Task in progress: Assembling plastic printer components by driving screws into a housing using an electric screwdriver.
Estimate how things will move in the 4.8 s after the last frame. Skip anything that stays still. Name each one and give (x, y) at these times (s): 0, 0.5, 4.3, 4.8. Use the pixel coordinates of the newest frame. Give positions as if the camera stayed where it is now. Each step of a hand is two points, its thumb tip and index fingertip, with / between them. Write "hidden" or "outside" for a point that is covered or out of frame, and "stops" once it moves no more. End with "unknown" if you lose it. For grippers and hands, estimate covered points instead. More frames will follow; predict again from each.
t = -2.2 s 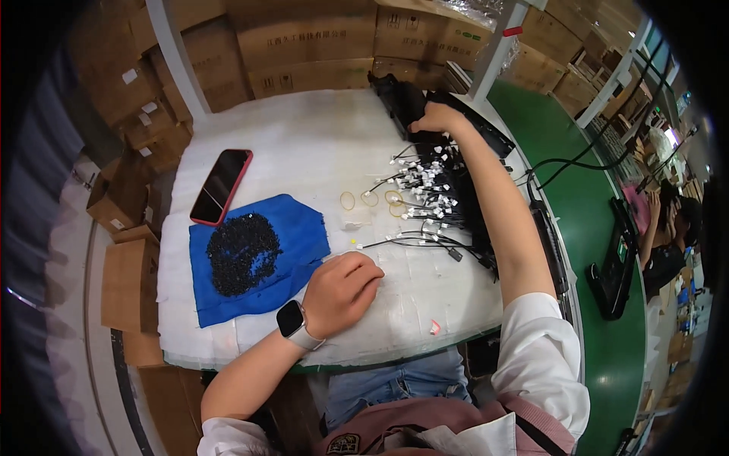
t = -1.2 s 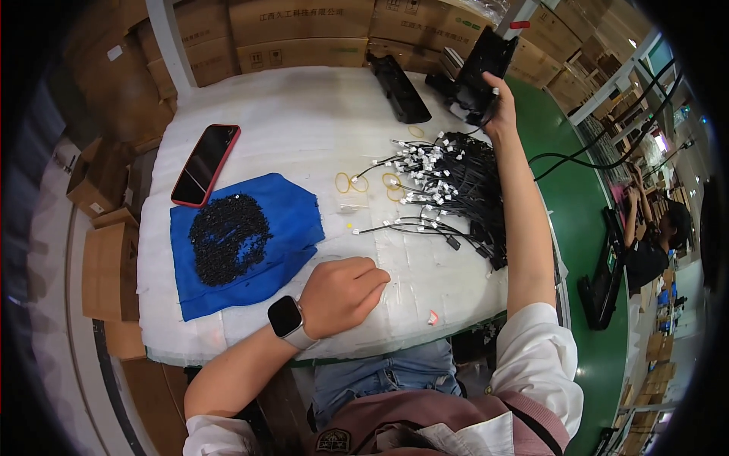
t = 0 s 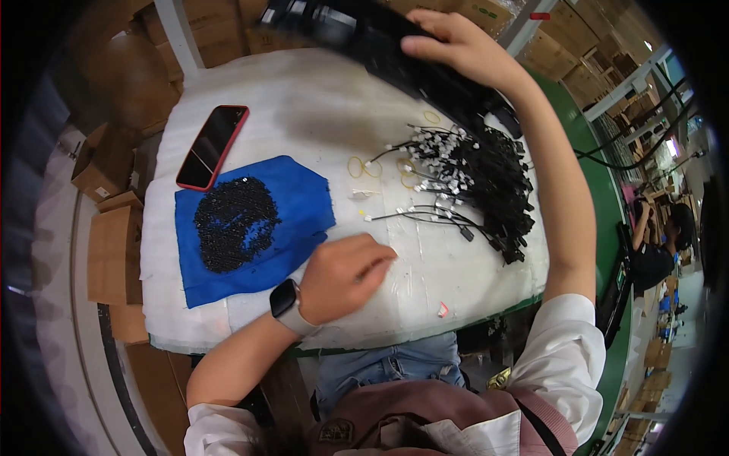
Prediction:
black plastic housing: (387, 63) (433, 282) (420, 294) (420, 294)
black plastic housing: (387, 46) (431, 265) (406, 237) (406, 237)
left hand: (384, 261)/(388, 256) (350, 232)/(352, 227) (541, 114)/(536, 102) (496, 34)/(500, 36)
right hand: (410, 53)/(422, 51) (448, 259)/(455, 247) unknown

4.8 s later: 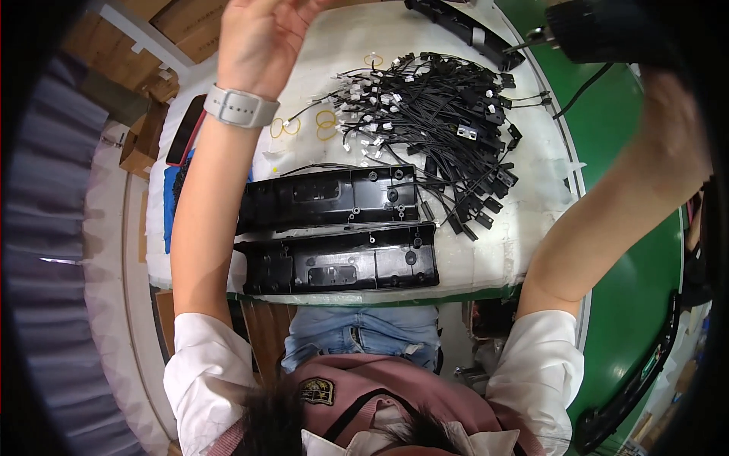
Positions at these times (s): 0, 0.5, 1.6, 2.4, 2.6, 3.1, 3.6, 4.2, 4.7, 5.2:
black electric screwdriver: hidden (483, 46) (361, 362) (316, 355) (312, 362) (389, 397) (357, 378) (295, 322) (249, 308) (282, 308)
black cable with sensor and white plug: hidden (299, 165) hidden hidden hidden (291, 277) stops
left hand: outside (281, 174)/(281, 161) (344, 276)/(339, 276) (341, 272)/(338, 271) (341, 277)/(342, 272) (216, 183)/(209, 178) (187, 187)/(188, 186) (212, 213)/(231, 218) (244, 244)/(264, 239) (257, 268)/(278, 261)

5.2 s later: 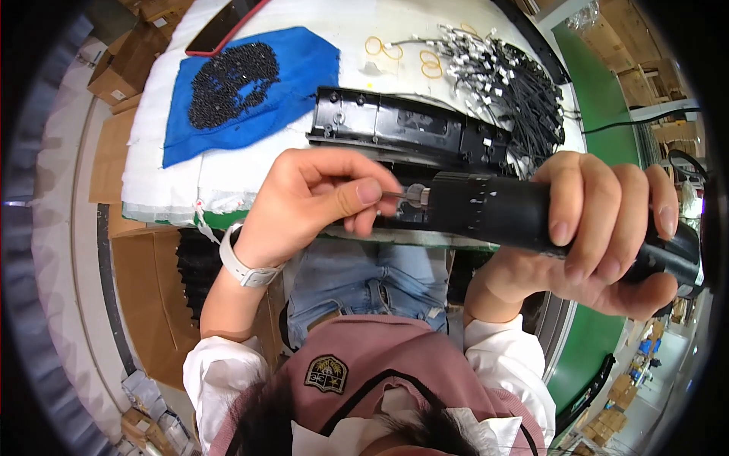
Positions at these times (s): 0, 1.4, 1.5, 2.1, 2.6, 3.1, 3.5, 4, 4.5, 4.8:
black electric screwdriver: (552, 222) (527, 292) (530, 289) (569, 254) (567, 277) (568, 274) (592, 275) (606, 306) (604, 290) (603, 284)
black cable with sensor and white plug: hidden hidden hidden hidden hidden hidden hidden hidden (497, 43) (510, 33)
left hand: (380, 185)/(393, 182) (350, 144)/(363, 155) (353, 146)/(363, 155) (401, 223)/(391, 216) (397, 239)/(393, 240) (398, 254)/(395, 251) (261, 85)/(259, 82) (500, 29)/(506, 31) (494, 40)/(498, 36) (511, 20)/(512, 15)
right hand: (662, 312)/(666, 224) (499, 360)/(520, 286) (505, 355)/(525, 280) (653, 322)/(658, 263) (628, 356)/(636, 302) (635, 339)/(637, 282) (643, 325)/(643, 272) (611, 349)/(608, 311) (604, 325)/(606, 292) (607, 317)/(605, 285)

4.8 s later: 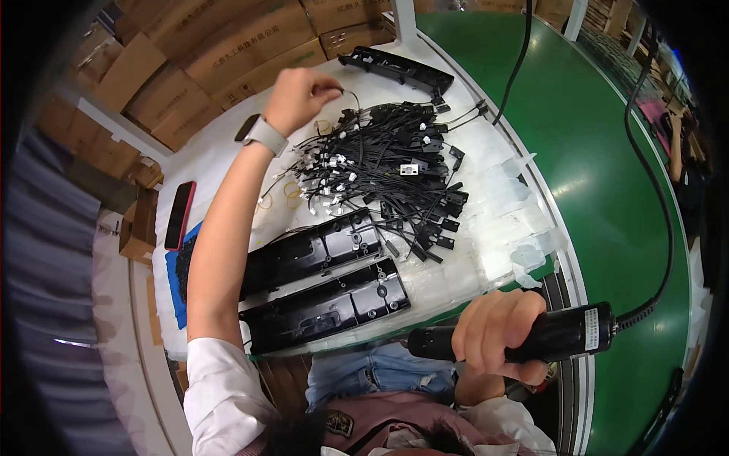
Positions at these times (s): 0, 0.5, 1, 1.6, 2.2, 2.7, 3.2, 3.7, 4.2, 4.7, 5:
black electric screwdriver: (513, 339) (471, 361) (468, 383) (505, 366) (509, 356) (463, 387) (409, 400) (352, 396) (255, 276) (201, 193) (186, 208)
black cable with sensor and white plug: (354, 97) (317, 98) (320, 90) (330, 97) (339, 104) (339, 104) (339, 104) (339, 104) (339, 104) (339, 104) hidden
black cable with sensor and white plug: hidden hidden hidden (420, 112) (373, 70) (257, 157) (248, 179) (257, 242) (254, 241) (268, 235) (264, 241)
left hand: (336, 92)/(336, 84) (278, 111)/(276, 112) (285, 100)/(282, 98) (410, 111)/(413, 107) (373, 55)/(375, 57) (243, 107)/(245, 98) (236, 174)/(236, 164) (266, 223)/(271, 206) (279, 237)/(273, 235) (300, 257)/(287, 251) (295, 255)/(286, 246)
right hand: (533, 379)/(517, 338) (501, 408)/(481, 365) (490, 431)/(476, 392) (509, 415)/(497, 377) (520, 405)/(503, 367) (488, 438)/(470, 402) outside/(418, 418) outside/(340, 423) (196, 381)/(178, 225) (154, 137)/(160, 155) (159, 191)/(172, 178)

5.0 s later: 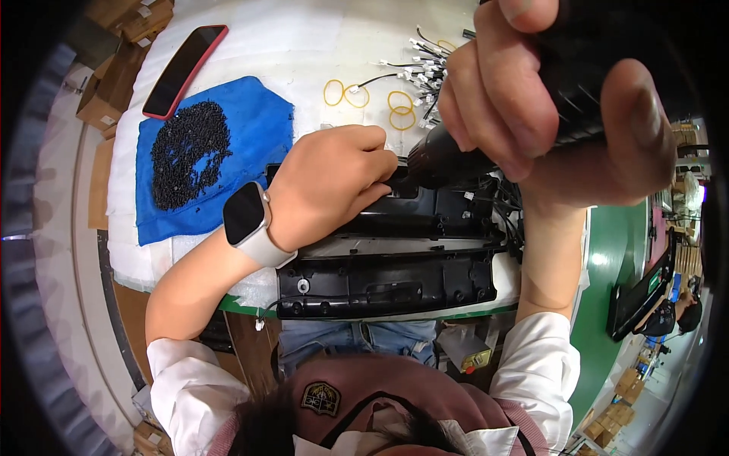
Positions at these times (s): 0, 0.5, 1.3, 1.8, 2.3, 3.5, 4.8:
black electric screwdriver: (547, 97) (509, 87) (477, 73) (556, 103) (560, 119) (521, 105) (436, 110)
black cable with sensor and white plug: (408, 173) (428, 199) (428, 203) (437, 214) (437, 214) (437, 214) hidden
left hand: (380, 190)/(376, 175) (373, 196)/(361, 185) (373, 194)/(362, 184) (191, 150)/(179, 144) (220, 138)/(224, 138) (356, 236)/(349, 195) (354, 247)/(350, 224)
right hand: (686, 123)/outside (558, 142)/(460, 39) (406, 134)/(405, 60) (614, 79)/outside (636, 49)/outside (629, 35)/outside (285, 167)/(322, 45)

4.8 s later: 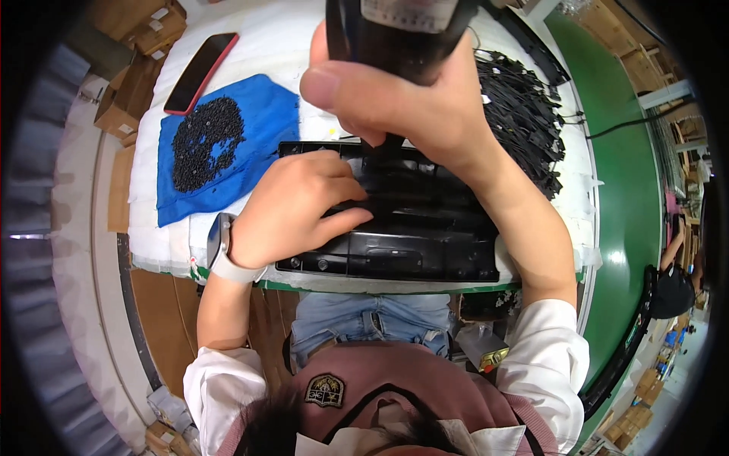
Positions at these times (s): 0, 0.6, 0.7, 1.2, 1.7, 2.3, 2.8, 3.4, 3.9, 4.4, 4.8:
black plastic housing: (387, 251) (358, 271) (352, 237) (77, 161) (172, 359) (204, 286) hidden hidden hidden hidden hidden
black plastic housing: (385, 185) (346, 220) (340, 183) (139, 120) (172, 353) (203, 274) hidden hidden hidden hidden hidden
black plastic housing: (533, 46) (533, 46) (533, 46) (533, 46) (533, 46) (533, 46) (533, 46) (533, 46) (578, 24) (576, 149) (524, 276)
black electric screwdriver: (393, 57) (641, 127) (651, 138) (478, 5) (463, 31) (486, 76) stops
black cable with sensor and white plug: (336, 256) (271, 303) (264, 283) hidden hidden hidden hidden hidden hidden hidden hidden
left hand: (358, 219)/(354, 198) (282, 247)/(276, 217) (267, 217)/(246, 180) (115, 183)/(128, 165) (173, 361)/(176, 358) (194, 290)/(204, 286) (220, 294)/(227, 287) (166, 253)/(160, 244) (198, 200)/(190, 185) (198, 152)/(191, 150) (196, 142)/(194, 141)

